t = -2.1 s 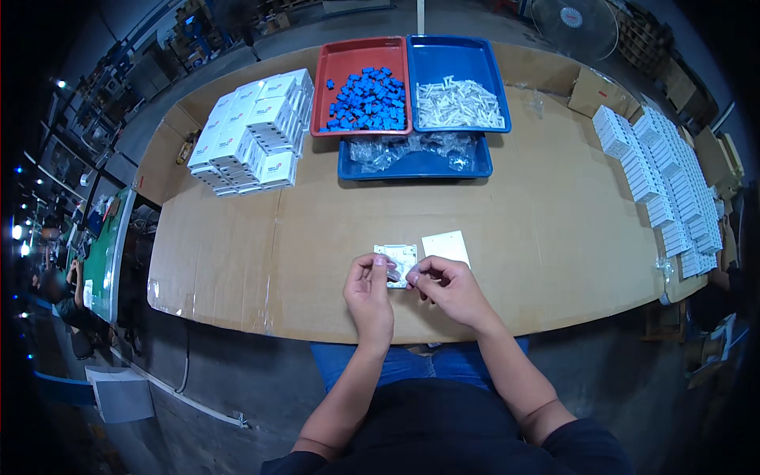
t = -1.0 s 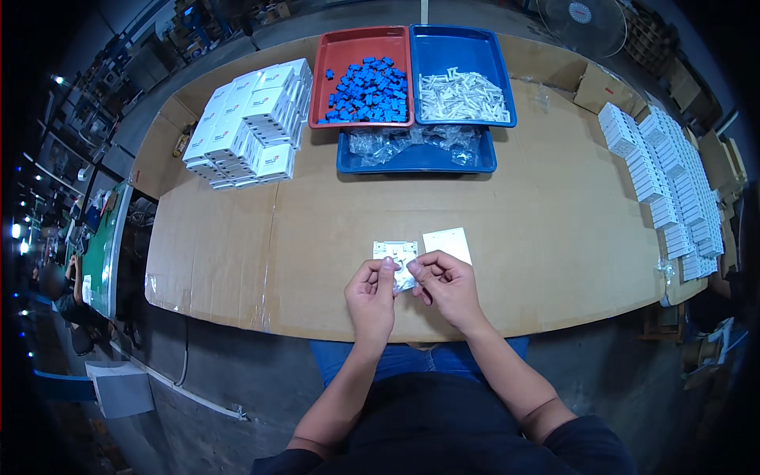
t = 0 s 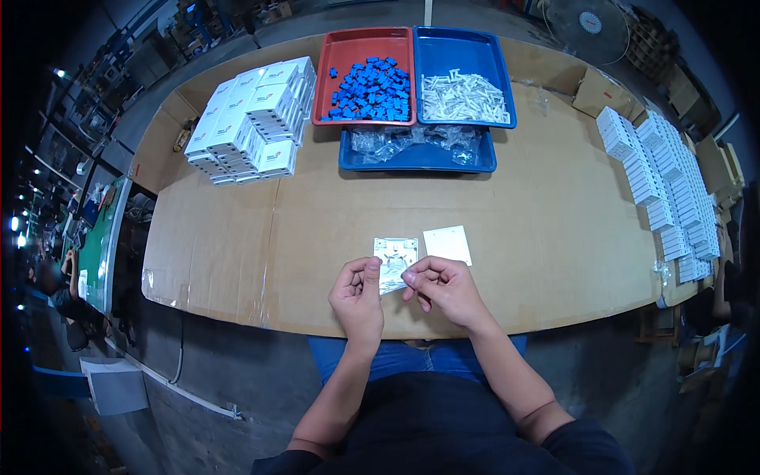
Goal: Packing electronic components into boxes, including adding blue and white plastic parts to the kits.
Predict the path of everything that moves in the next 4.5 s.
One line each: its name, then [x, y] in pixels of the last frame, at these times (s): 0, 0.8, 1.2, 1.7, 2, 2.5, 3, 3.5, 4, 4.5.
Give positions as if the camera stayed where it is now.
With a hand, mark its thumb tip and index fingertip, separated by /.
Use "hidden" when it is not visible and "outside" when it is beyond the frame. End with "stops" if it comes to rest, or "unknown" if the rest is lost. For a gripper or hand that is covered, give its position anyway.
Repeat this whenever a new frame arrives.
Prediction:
small clear zip bag: [393, 277] [402, 266] [402, 262] [404, 266] [403, 267] [397, 282] [399, 283] [399, 292] [400, 292] [411, 314]
left hand: [370, 260]/[375, 260] [403, 276]/[398, 273] [403, 275]/[400, 272] [401, 275]/[397, 273] [404, 280]/[400, 279] [390, 266]/[390, 256] [397, 274]/[391, 260] [416, 301]/[406, 272] [413, 300]/[408, 272] [411, 294]/[423, 303]
right hand: [408, 277]/[403, 277] [411, 271]/[413, 267] [409, 277]/[407, 271] [413, 275]/[413, 267] [414, 273]/[413, 264] [410, 279]/[404, 278] [415, 277]/[412, 277] [414, 279]/[412, 276] [410, 288]/[405, 291] [419, 281]/[396, 281]

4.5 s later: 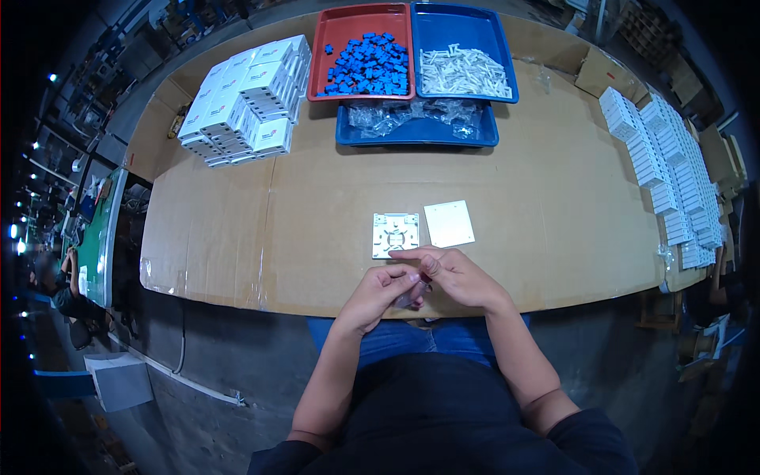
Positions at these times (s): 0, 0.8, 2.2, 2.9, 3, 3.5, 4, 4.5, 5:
small clear zip bag: [412, 292] [414, 275] [415, 275] [422, 272] [425, 276] [429, 280] [420, 278] [421, 282] [418, 272]
small metal screw: hidden hidden [461, 44] [442, 234] [444, 246] [431, 264] hidden hidden hidden
left hand: [413, 272]/[425, 281] [405, 249]/[434, 265] [408, 250]/[436, 268] [408, 249]/[440, 266] [411, 250]/[443, 265] [421, 257]/[442, 271] [412, 255]/[435, 261] [412, 258]/[436, 266] [408, 252]/[441, 259]
right hand: [420, 257]/[396, 258] [466, 119]/[464, 118] [466, 40]/[464, 42] [444, 238]/[442, 232] [445, 248]/[444, 242] [434, 264]/[428, 260] [422, 256]/[417, 269] [416, 263]/[415, 273] [477, 87]/[475, 82]

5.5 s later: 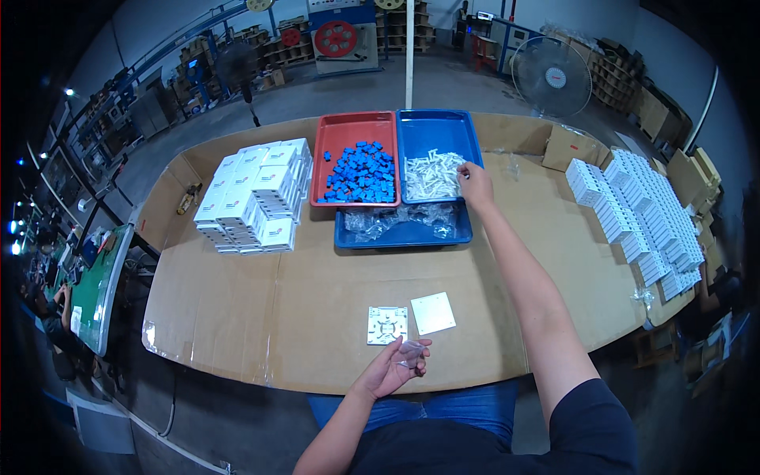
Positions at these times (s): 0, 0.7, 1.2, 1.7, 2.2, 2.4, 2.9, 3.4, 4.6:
white plastic wall plug: [460, 173] [466, 197] [421, 333] [413, 351] [410, 355] [410, 357] [407, 361] stops
small metal screw: hidden hidden hidden hidden hidden hidden hidden [462, 168] [484, 170]
right hand: [461, 173]/[459, 168] [472, 206]/[464, 190] [427, 330]/[425, 325] [418, 348]/[413, 348] [407, 342]/[403, 345] [408, 338]/[402, 343] [430, 272]/[423, 277] [463, 169]/[462, 166] [489, 176]/[481, 172]

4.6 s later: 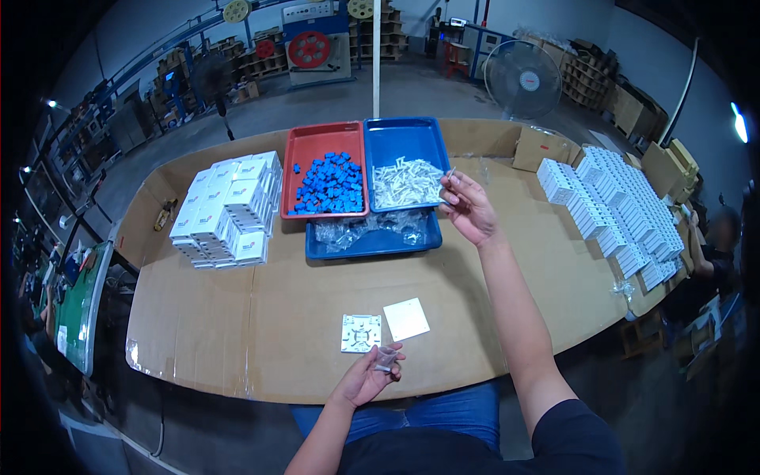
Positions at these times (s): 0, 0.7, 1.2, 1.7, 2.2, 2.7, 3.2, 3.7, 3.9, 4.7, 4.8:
small clear zip bag: [385, 359] [386, 356] [388, 360] [390, 354] [391, 352] [392, 351] [399, 353] [397, 357] [403, 358] stops
white plastic wall plug: [382, 368] [383, 365] [385, 367] [388, 363] [389, 359] [390, 360] [394, 362] stops
small metal screw: [450, 173] [391, 344] [386, 349] hidden hidden hidden hidden hidden hidden hidden hidden
white plastic wall plug: hidden hidden hidden hidden hidden hidden hidden [405, 174] [426, 186] [399, 331] [397, 334]
left hand: [371, 344]/[399, 344] [373, 341]/[398, 344] [379, 343]/[400, 346] [379, 339]/[399, 338] [381, 335]/[401, 333] [378, 338]/[406, 338] [391, 343]/[415, 343] [392, 349]/[412, 343] [399, 358]/[413, 347] [390, 335]/[412, 336] [392, 336]/[413, 339]
right hand: [455, 179]/[447, 176] [400, 342]/[399, 337] [394, 349]/[386, 348] [390, 341]/[384, 346] [389, 335]/[382, 341] [403, 201]/[402, 199] [389, 186]/[386, 183] [405, 173]/[403, 171] [433, 186]/[428, 181] [409, 338]/[403, 335] [408, 344]/[404, 343]

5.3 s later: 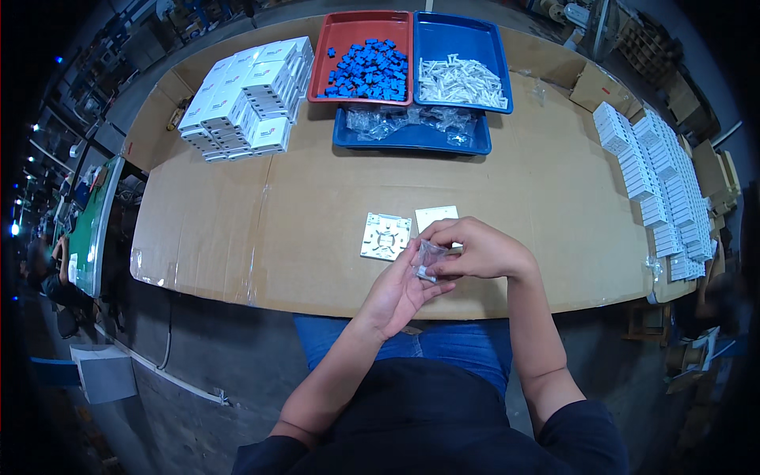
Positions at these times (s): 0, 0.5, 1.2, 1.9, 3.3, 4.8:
small clear zip bag: [429, 260] [426, 258] [411, 267] [409, 250] [420, 263] [413, 259]
thin clear plastic sleeve: hidden hidden [475, 100] [456, 179] [421, 254] hidden
left hand: [409, 242]/[441, 244] [417, 249]/[438, 248] [413, 273]/[418, 246] [395, 233]/[422, 232] [417, 265]/[430, 261] [397, 254]/[397, 250]
right hand: [435, 270]/[429, 259] [438, 249]/[430, 247] [475, 100]/[480, 103] [479, 180]/[477, 174] [432, 267]/[432, 259] [427, 253]/[425, 247]

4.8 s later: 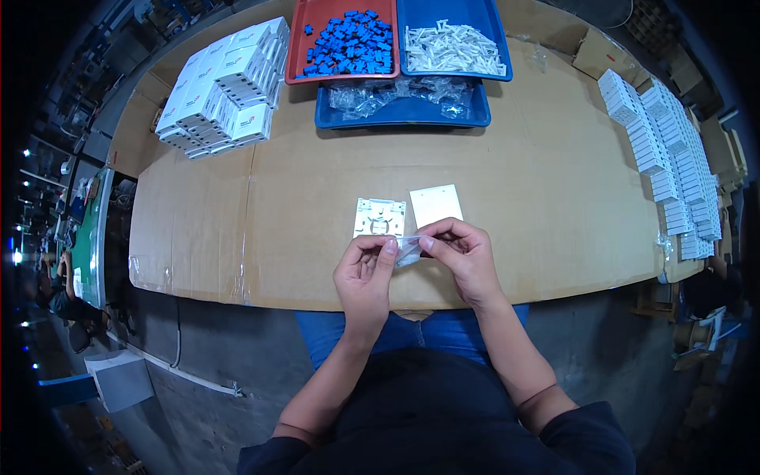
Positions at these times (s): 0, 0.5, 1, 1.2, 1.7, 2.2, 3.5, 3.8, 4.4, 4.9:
left hand: [390, 246]/[390, 241] [391, 243]/[392, 236] [393, 248]/[393, 241] [400, 251]/[399, 243] [405, 254]/[404, 245] [408, 257]/[407, 251] [402, 250]/[403, 238] [399, 252]/[402, 241] [393, 248]/[392, 231] [393, 253]/[387, 233]
right hand: [423, 243]/[421, 237] [426, 241]/[422, 235] [418, 246]/[417, 241] [420, 247]/[418, 241] [422, 253]/[418, 246] [422, 253]/[420, 248] [431, 253]/[427, 221] [418, 261]/[418, 225] [419, 250]/[417, 226] [415, 255]/[411, 240]

